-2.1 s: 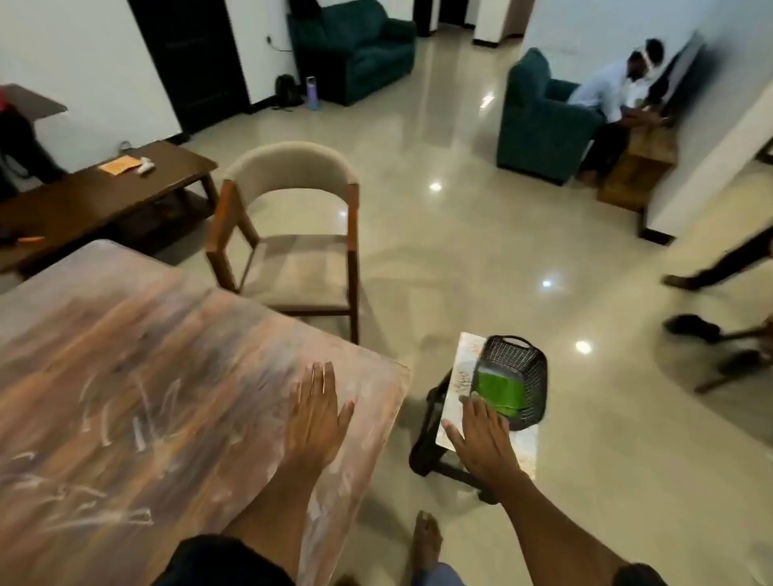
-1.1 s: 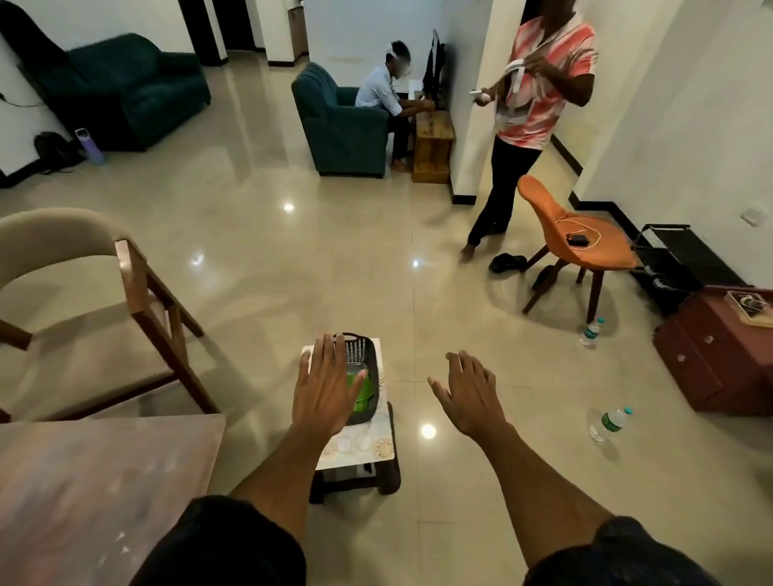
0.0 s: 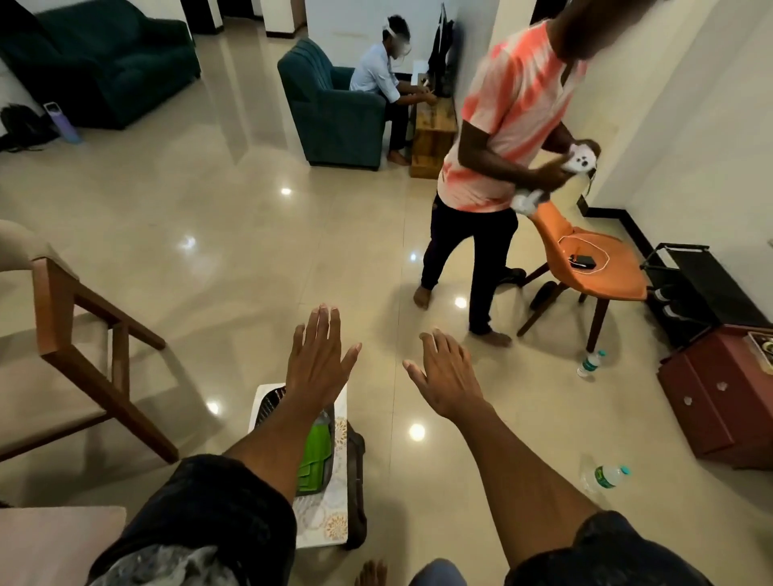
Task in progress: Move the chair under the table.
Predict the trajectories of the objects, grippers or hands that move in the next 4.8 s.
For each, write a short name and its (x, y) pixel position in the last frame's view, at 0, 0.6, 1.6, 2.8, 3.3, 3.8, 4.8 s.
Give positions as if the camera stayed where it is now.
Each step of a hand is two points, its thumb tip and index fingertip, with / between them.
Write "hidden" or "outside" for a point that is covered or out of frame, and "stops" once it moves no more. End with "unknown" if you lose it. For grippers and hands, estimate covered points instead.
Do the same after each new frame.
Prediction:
left hand: (357, 337)/(329, 312) (364, 267)/(339, 260) (306, 195)/(283, 194) (179, 210)/(143, 219) (105, 194)/(66, 221) (35, 187)/outside outside
right hand: (408, 359)/(424, 339) (418, 274)/(425, 261) (345, 188)/(346, 181) (202, 197)/(195, 204) (130, 190)/(125, 198) (62, 189)/(54, 196) outside

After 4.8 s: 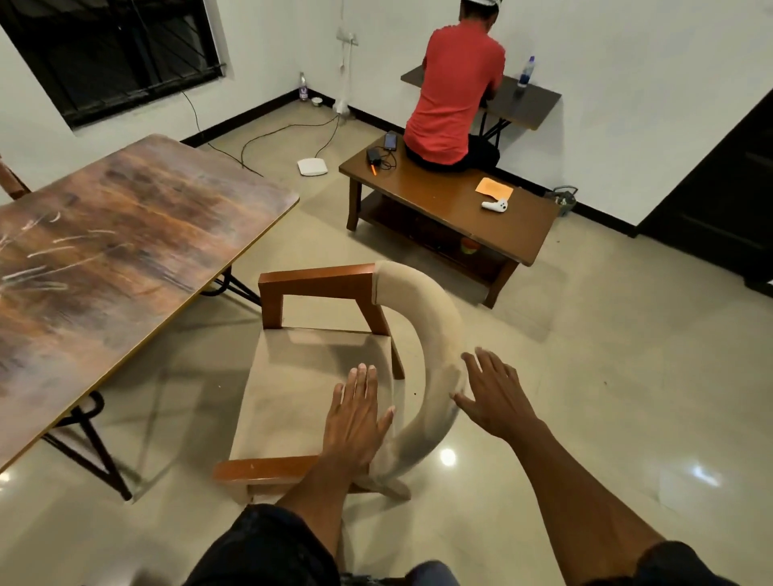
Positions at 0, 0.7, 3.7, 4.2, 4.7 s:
beige padded wooden armchair: (344, 381) (340, 380) (265, 398) (257, 402) (253, 397)
left hand: (393, 404)/(369, 365) (470, 388)/(427, 356) (339, 431)/(262, 468) (309, 447)/(236, 470) (296, 452)/(226, 469)
right hand: (451, 391)/(466, 352) (464, 367)/(429, 326) (359, 378)/(342, 347) unknown

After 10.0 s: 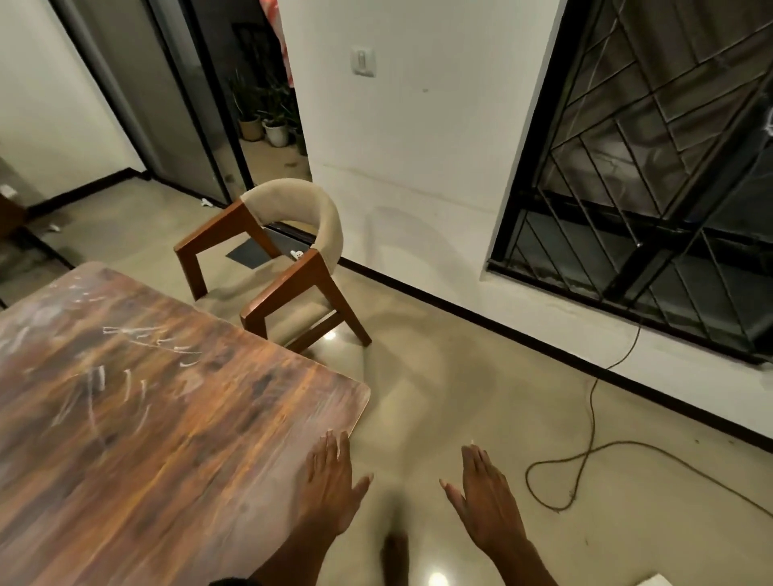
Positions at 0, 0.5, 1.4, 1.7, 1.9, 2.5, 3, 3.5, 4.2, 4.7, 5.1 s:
beige padded wooden armchair: (268, 272) (268, 272) (268, 272) (268, 272) (268, 272) (268, 272) (268, 272) (268, 272) (281, 255) (282, 249) (280, 244)
left hand: (370, 467)/(338, 428) (392, 360)/(361, 344) (392, 269)/(354, 269) (378, 239)/(344, 250) (373, 232)/(344, 227) (351, 217)/(323, 218) (343, 201)/(317, 209) (313, 177)/(287, 197) (322, 184)/(316, 211) (322, 184)/(319, 207) (319, 179)/(326, 193)
right hand: (443, 475)/(465, 444) (451, 364)/(471, 359) (426, 245)/(427, 247) (413, 239)/(416, 229) (412, 209)/(412, 213) (385, 186)/(384, 195) (358, 169)/(351, 181) (324, 187)/(301, 175) (325, 186)/(298, 193) (304, 188)/(288, 194) (293, 186)/(279, 195)

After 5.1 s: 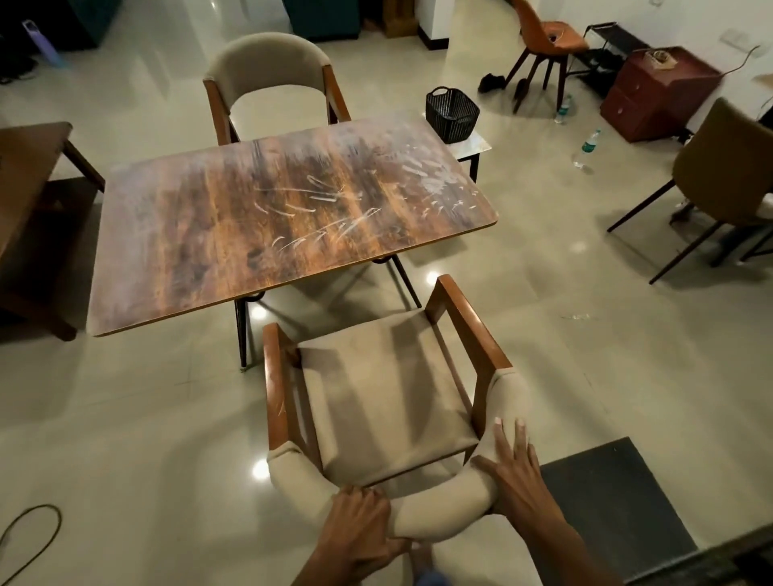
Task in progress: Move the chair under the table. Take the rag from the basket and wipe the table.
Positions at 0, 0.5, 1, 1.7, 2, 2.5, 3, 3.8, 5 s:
beige padded wooden armchair: (386, 405) (381, 397) (369, 380) (374, 375) (368, 368) (361, 369) (361, 367) (333, 349) (333, 349)
left hand: (414, 560)/(367, 539) (432, 511)/(390, 487) (415, 487)/(380, 465) (400, 483)/(307, 464) (372, 472)/(290, 444) (361, 470)/(285, 439) (373, 465)/(325, 424) (447, 386)/(404, 347) (577, 249)/(556, 214)
right hand: (472, 501)/(465, 455) (478, 470)/(469, 429) (465, 456)/(453, 414) (454, 456)/(447, 405) (436, 453)/(432, 406) (430, 442)/(422, 402) (431, 442)/(421, 403) (472, 363)/(476, 340) (615, 239)/(615, 228)

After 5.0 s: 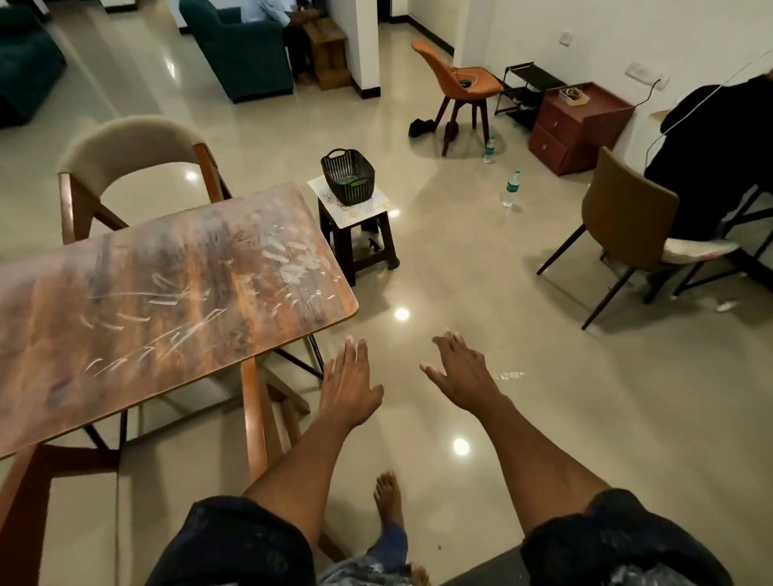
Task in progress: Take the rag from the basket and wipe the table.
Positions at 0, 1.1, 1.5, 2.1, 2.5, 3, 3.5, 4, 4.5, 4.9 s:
left hand: (379, 381)/(357, 336) (396, 256)/(371, 229) (398, 248)/(375, 225) (385, 193)/(364, 173) (371, 192)/(348, 178) (348, 159)/(326, 147) (341, 155)/(320, 145) (345, 130)/(328, 122) (342, 137)/(327, 129) (341, 181)/(338, 174)
right hand: (424, 363)/(435, 343) (433, 237)/(436, 226) (430, 230)/(431, 222) (415, 183)/(420, 178) (399, 174)/(402, 168) (377, 147)/(379, 143) (365, 142)/(367, 141) (364, 124)/(369, 126) (348, 137)/(349, 134) (355, 177)/(349, 171)

